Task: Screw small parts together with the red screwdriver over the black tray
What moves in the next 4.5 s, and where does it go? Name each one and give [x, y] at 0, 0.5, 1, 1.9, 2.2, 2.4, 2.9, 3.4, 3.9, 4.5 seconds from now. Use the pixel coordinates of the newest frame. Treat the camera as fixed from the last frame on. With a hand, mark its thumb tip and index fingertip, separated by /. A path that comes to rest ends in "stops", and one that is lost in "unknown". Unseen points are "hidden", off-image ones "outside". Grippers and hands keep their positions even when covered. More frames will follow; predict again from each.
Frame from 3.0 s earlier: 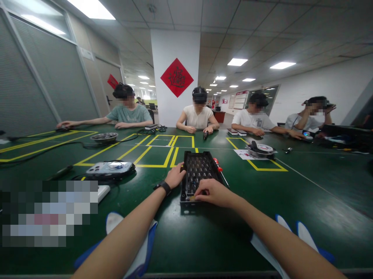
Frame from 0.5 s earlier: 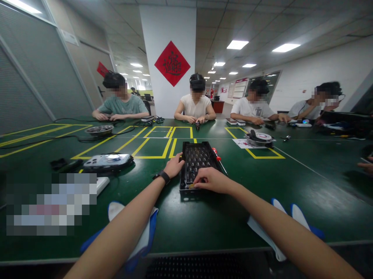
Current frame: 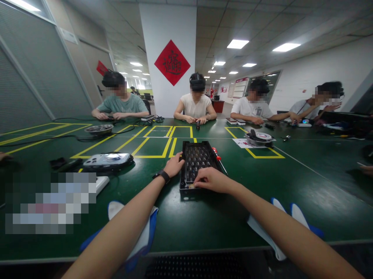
right hand: [196, 186]/[195, 185] [197, 186]/[195, 185] [197, 187]/[195, 185] [197, 187]/[195, 185] [200, 161]/[198, 165] [199, 156]/[199, 158] [194, 167]/[196, 166] [196, 168]/[196, 167] [194, 167]/[192, 167] [193, 182]/[189, 181]

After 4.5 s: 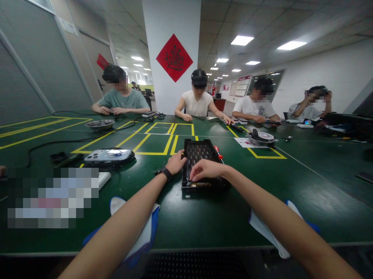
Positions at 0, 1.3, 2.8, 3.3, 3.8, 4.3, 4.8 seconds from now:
red and black screwdriver: [219, 155] [219, 155] [210, 133] [212, 142] [210, 144] [213, 144] [208, 145]
left hand: [184, 158]/[184, 150] [184, 158]/[184, 150] [184, 157]/[185, 150] [191, 155]/[190, 147] [202, 171]/[201, 172] [202, 170]/[201, 170] [200, 169]/[202, 169]
right hand: [195, 181]/[191, 179] [191, 180]/[193, 174] [210, 133]/[203, 135] [211, 148]/[205, 142] [212, 151]/[204, 144] [208, 154]/[202, 154] [204, 157]/[199, 154]

